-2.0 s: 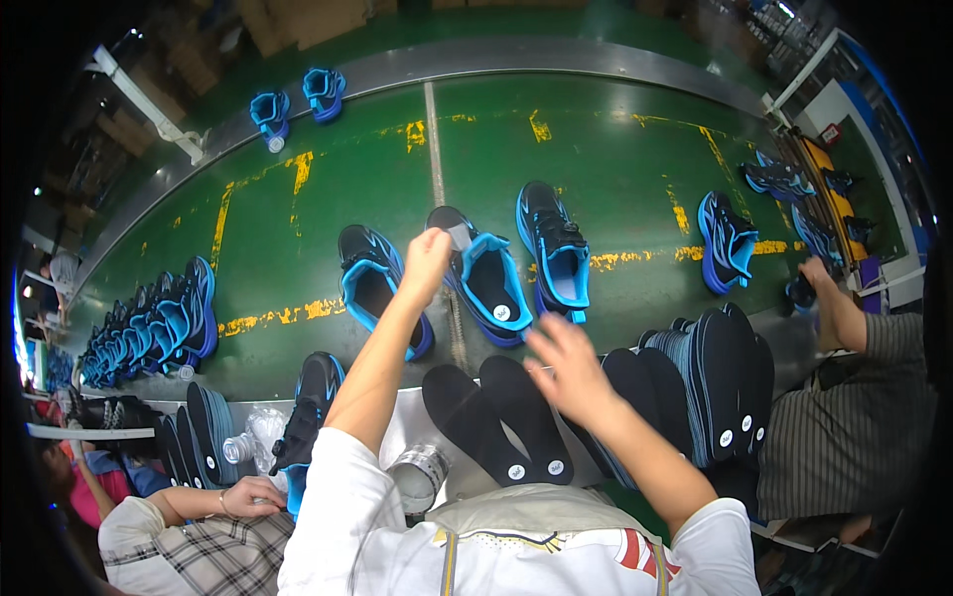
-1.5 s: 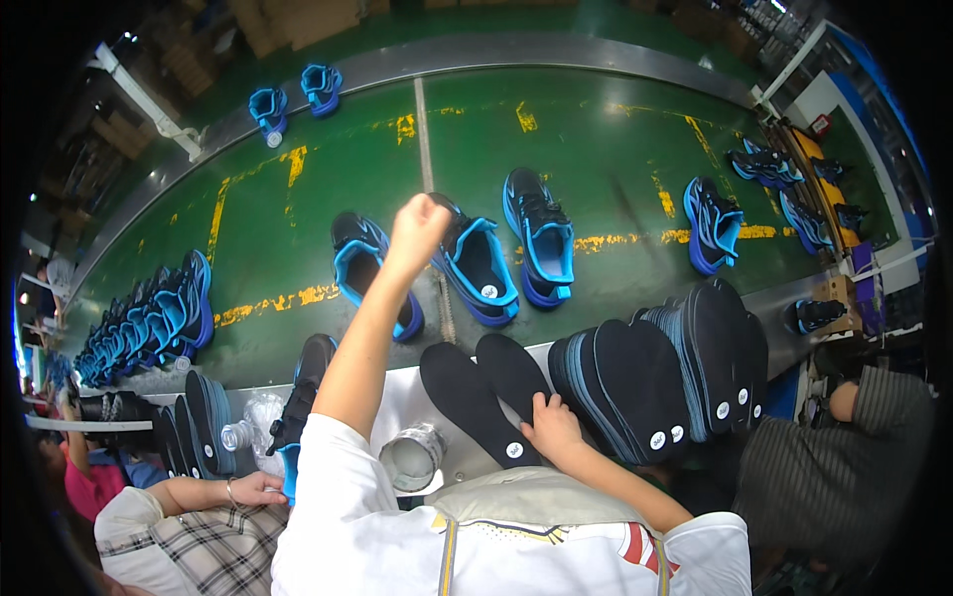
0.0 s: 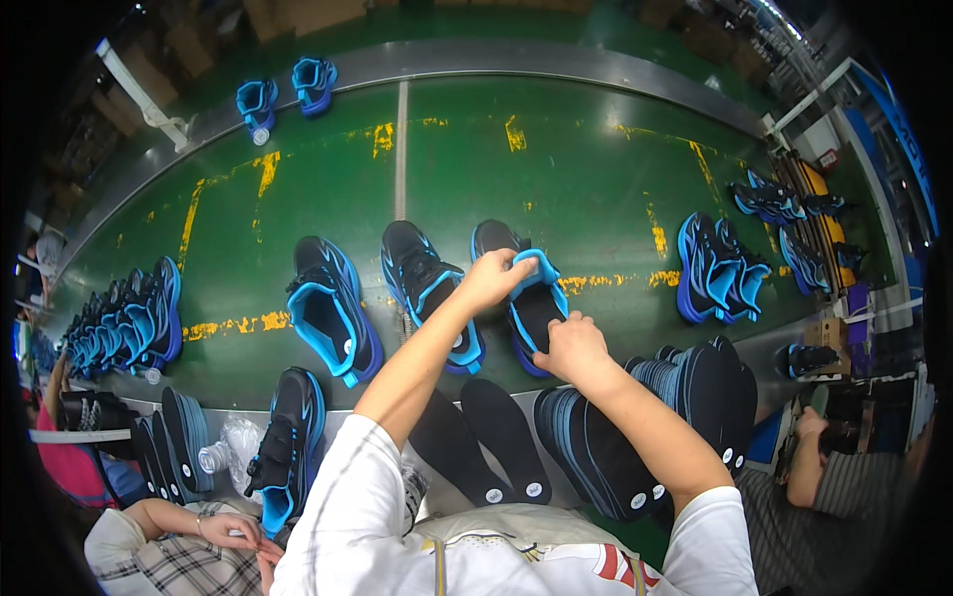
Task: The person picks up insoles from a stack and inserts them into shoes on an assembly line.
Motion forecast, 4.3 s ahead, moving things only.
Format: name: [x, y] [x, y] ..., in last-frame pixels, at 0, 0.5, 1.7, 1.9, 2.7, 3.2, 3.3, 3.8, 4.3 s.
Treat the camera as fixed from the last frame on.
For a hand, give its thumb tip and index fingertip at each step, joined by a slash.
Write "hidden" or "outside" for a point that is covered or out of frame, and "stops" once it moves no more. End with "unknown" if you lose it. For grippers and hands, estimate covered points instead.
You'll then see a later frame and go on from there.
black and blue sneaker: [521, 295] [518, 294] [521, 293] [515, 302] [502, 285] [508, 283] [511, 283] [506, 274] [506, 274]
black and blue sneaker: [704, 268] [704, 268] [704, 268] [704, 268] [718, 266] [694, 263] [673, 259] [628, 276] [628, 276]
black and blue sneaker: [742, 270] [742, 270] [742, 270] [742, 270] [760, 268] [733, 260] [712, 252] [640, 238] [640, 238]
black insole with blue underside: [538, 316] [534, 310] [537, 318] [541, 336] [503, 313] [512, 308] [513, 305] [525, 300] [525, 300]
black insole with blue underside: [503, 438] [503, 438] [503, 438] [503, 438] [503, 438] [503, 438] [503, 438] [538, 396] [527, 439]
left hand: [533, 264]/[517, 267] [531, 268]/[514, 276] [524, 290]/[515, 274] [517, 322]/[514, 313] [487, 264]/[486, 256] [500, 266]/[484, 267] [494, 262]/[485, 271] [490, 314]/[501, 291] [594, 269]/[565, 297]
right hand: [539, 354]/[559, 335] [535, 322]/[537, 320] [549, 363]/[550, 348] [572, 403]/[567, 386] [739, 285]/[750, 270] [722, 292]/[725, 285] [703, 290]/[704, 282] [528, 450]/[546, 422] [602, 497]/[616, 459]

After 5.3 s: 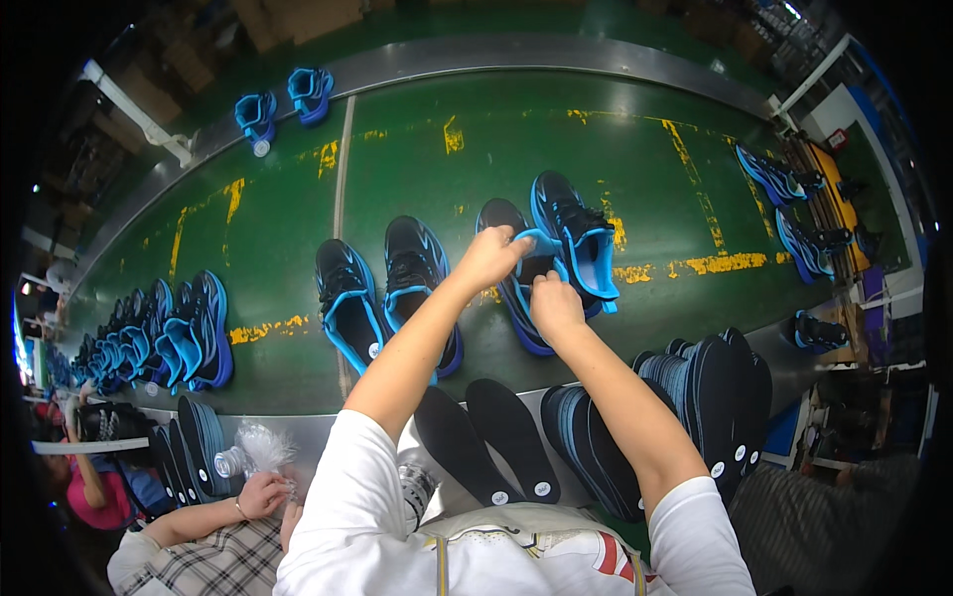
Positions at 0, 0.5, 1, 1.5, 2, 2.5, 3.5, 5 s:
black insole with blue underside: [538, 273] [540, 282] [540, 279] [539, 282] [536, 286] [533, 289] [523, 293] [548, 305]
black insole with blue underside: [511, 438] [511, 438] [511, 438] [511, 438] [511, 438] [511, 438] [511, 438] [616, 369]
left hand: [531, 242]/[514, 252] [531, 241]/[511, 234] [526, 235]/[518, 237] [525, 236]/[510, 234] [539, 263]/[527, 242] [505, 236]/[488, 236] [499, 263]/[490, 252] [581, 227]/[565, 211]
right hand: [540, 296]/[540, 290] [550, 307]/[548, 303] [536, 301]/[535, 296] [552, 319]/[547, 315] [501, 277]/[496, 260] [524, 324]/[545, 325] [536, 348]/[545, 328] [617, 434]/[624, 422]

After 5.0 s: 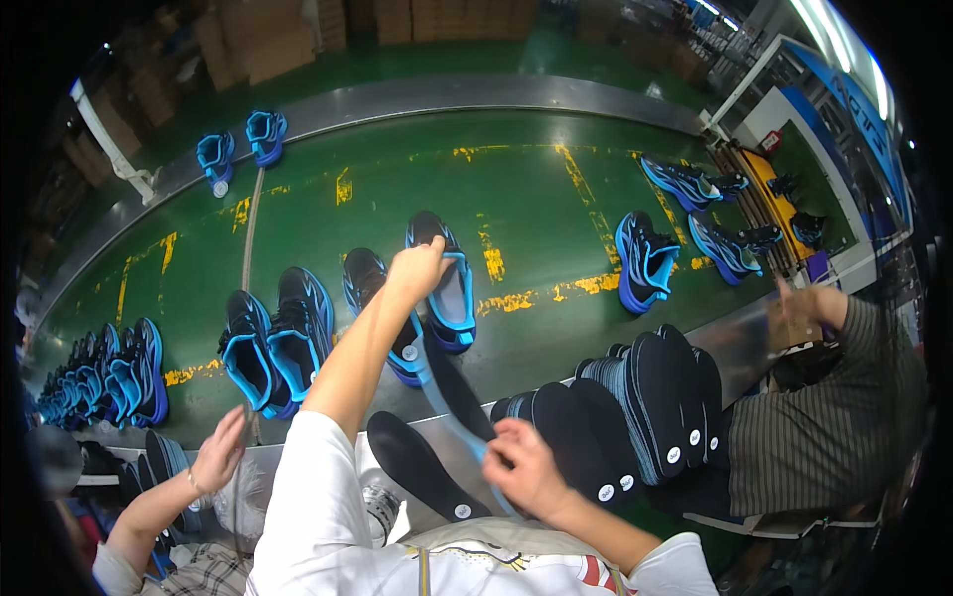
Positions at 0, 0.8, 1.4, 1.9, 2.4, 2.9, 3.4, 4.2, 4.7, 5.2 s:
black and blue sneaker: [442, 283] [451, 290] [458, 300] [458, 296] [456, 294] [462, 299] [462, 302] [474, 308] stops
black insole with blue underside: [456, 395] [462, 307] [465, 306] [467, 312] [473, 318] [488, 331] [475, 323] [480, 313] [480, 313] hidden
black and blue sneaker: [645, 262] [645, 262] [645, 262] [645, 262] [645, 262] [645, 262] [652, 261] [667, 251] [678, 255] [678, 255]
left hand: [453, 260]/[438, 246] [453, 264]/[437, 282] [456, 265]/[437, 288] [455, 264]/[434, 269] [458, 288]/[442, 271] [463, 315]/[456, 308] [445, 294]/[437, 289] [416, 494]/[409, 504] [445, 498]/[440, 488] [458, 474]/[444, 458]
right hand: [485, 461]/[493, 448] [470, 336]/[484, 320] [467, 323]/[472, 323] [480, 336]/[483, 331] [479, 359]/[496, 356] [528, 393]/[520, 379] [651, 295]/[664, 279] [690, 263]/[701, 257] [545, 501]/[544, 488] [610, 535]/[607, 528]

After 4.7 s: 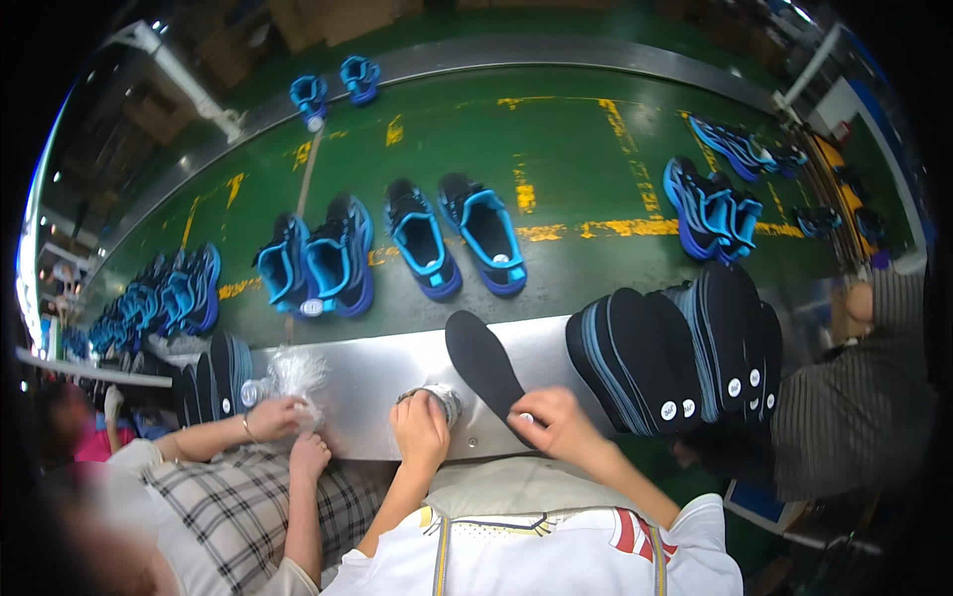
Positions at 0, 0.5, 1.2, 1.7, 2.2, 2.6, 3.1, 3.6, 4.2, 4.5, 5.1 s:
left hand: [434, 403]/[430, 393] [446, 379]/[434, 358] [739, 538]/[749, 524] outside outside outside unknown
right hand: [522, 418]/[524, 406] [599, 488]/[599, 481] outside/[667, 595] unknown

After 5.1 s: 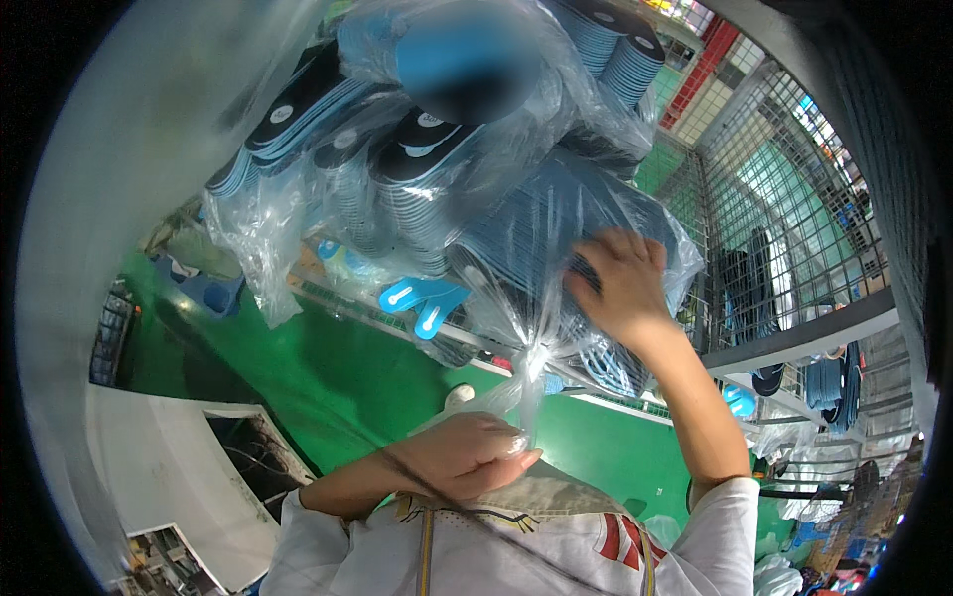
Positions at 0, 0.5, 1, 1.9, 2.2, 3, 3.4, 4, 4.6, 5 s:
clear plastic bag of insoles: [573, 261] [561, 276] [546, 284] [611, 256] [617, 257] [653, 314] [658, 327] [645, 317] [665, 305] [660, 311]
left hand: [526, 464]/[492, 467] [479, 517]/[456, 519] [365, 398]/[356, 377] [515, 306]/[524, 291] [543, 320]/[561, 303] [531, 400]/[518, 400] [546, 374]/[530, 372] [507, 362]/[506, 340] [580, 348]/[560, 323] [559, 317]/[558, 314]
right hand: [571, 278]/[569, 250] [488, 282]/[483, 221] [533, 351]/[507, 274] [713, 365]/[717, 357] [619, 367]/[633, 326] [578, 437]/[569, 405] [584, 426]/[587, 394] [562, 362]/[560, 326] [690, 323]/[750, 285] [650, 413]/[715, 325]

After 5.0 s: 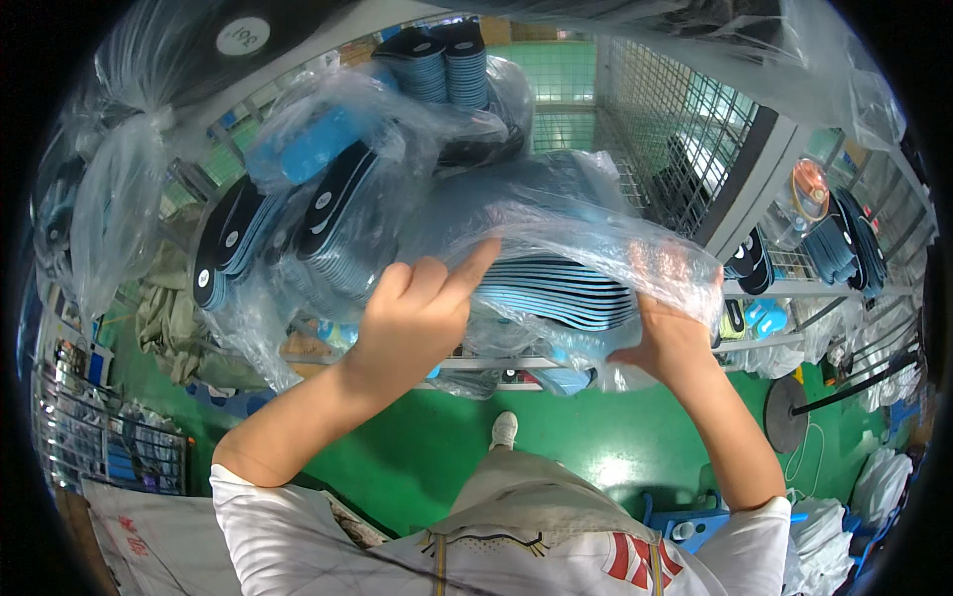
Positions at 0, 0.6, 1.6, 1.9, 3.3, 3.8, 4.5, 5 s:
clear plastic bag of insoles: [543, 256] [530, 240] [528, 233] [525, 226] [531, 259] [565, 305] [671, 546] outside
left hand: [440, 299]/[437, 298] [533, 350]/[544, 333] [533, 316]/[519, 227] [574, 139]/[559, 132] [523, 225]/[527, 168] [530, 229]/[554, 171] [689, 410]/[752, 333] [750, 591]/outside
right hand: [620, 360]/[637, 245] [591, 307]/[621, 213] [590, 322]/[606, 210] [593, 320]/[594, 208] [592, 372]/[548, 278] [616, 473]/[632, 383] outside outside

